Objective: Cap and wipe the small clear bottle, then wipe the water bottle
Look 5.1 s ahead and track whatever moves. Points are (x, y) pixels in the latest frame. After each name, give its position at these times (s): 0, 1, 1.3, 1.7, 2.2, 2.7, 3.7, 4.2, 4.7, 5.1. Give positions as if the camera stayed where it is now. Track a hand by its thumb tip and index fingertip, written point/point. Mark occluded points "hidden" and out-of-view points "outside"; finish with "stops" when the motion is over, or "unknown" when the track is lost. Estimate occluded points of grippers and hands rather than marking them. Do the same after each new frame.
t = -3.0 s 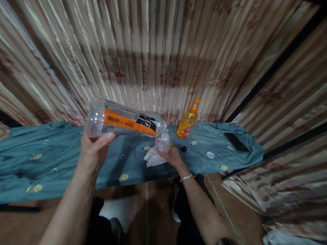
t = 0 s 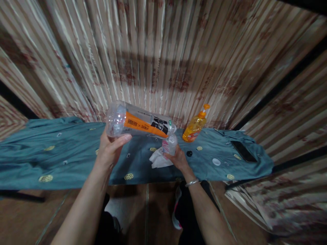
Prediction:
left hand: (133, 135)/(123, 118) (133, 137)/(124, 117) (133, 138)/(124, 120) (130, 136)/(123, 123) (131, 134)/(123, 118) (130, 133)/(121, 116) (131, 129)/(121, 111) (131, 129)/(121, 113) (132, 128)/(124, 113) (133, 128)/(121, 111)

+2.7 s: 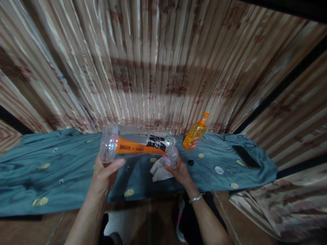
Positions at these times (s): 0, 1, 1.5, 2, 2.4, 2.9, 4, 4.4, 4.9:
large clear water bottle with orange label: (136, 142) (136, 140) (136, 140) (136, 139) (135, 138) (136, 137) stops
left hand: (128, 156)/(118, 134) (129, 152)/(117, 130) (129, 153)/(118, 132) (129, 152)/(121, 133) (130, 151)/(118, 131) (131, 151)/(122, 151) (131, 151)/(119, 131) (132, 150)/(117, 128) (132, 149)/(117, 129)

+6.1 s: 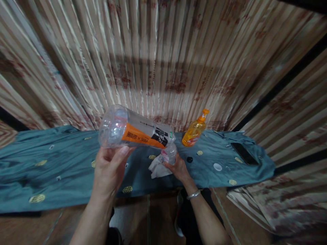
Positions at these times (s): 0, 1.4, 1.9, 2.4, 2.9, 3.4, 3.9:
left hand: (130, 144)/(123, 142) (139, 143)/(121, 120) (140, 144)/(122, 119) (137, 145)/(122, 124) (137, 146)/(125, 129) (137, 147)/(122, 123) (133, 149)/(118, 126)

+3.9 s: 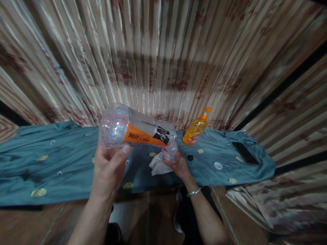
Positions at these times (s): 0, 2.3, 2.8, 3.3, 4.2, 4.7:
left hand: (134, 144)/(120, 121) (125, 146)/(113, 124) (126, 147)/(113, 125) (126, 147)/(112, 121) (128, 148)/(118, 130) (128, 147)/(118, 126)

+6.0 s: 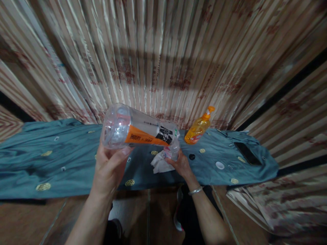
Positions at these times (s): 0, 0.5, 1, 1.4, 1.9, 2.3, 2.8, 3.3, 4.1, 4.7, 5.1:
large clear water bottle with orange label: (138, 129) (139, 129) (139, 129) (139, 131) (140, 139) (141, 144) (143, 151) (147, 153) (137, 140) (121, 143) (122, 144)
left hand: (133, 144)/(118, 116) (132, 146)/(121, 120) (132, 145)/(119, 117) (132, 151)/(109, 118) (126, 155)/(105, 125) (118, 152)/(117, 136) (131, 167)/(128, 154) (143, 178)/(134, 160) (137, 157)/(126, 149) (130, 162)/(122, 154) (129, 163)/(120, 155)

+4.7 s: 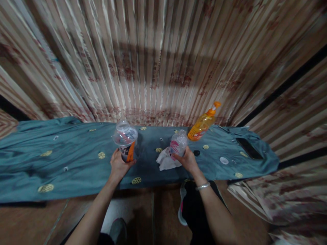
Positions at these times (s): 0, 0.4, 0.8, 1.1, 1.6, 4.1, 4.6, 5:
small clear bottle with pink label: (178, 144) (178, 143) (177, 144) (177, 144) (174, 145) (170, 146) hidden hidden
white tissue: (167, 160) (167, 160) (167, 160) (167, 160) hidden hidden (172, 145) (172, 150)
left hand: (134, 160)/(126, 152) (133, 161)/(124, 153) (126, 171)/(120, 173) (159, 168)/(155, 160) (177, 160)/(166, 140) (176, 158)/(167, 146) unknown

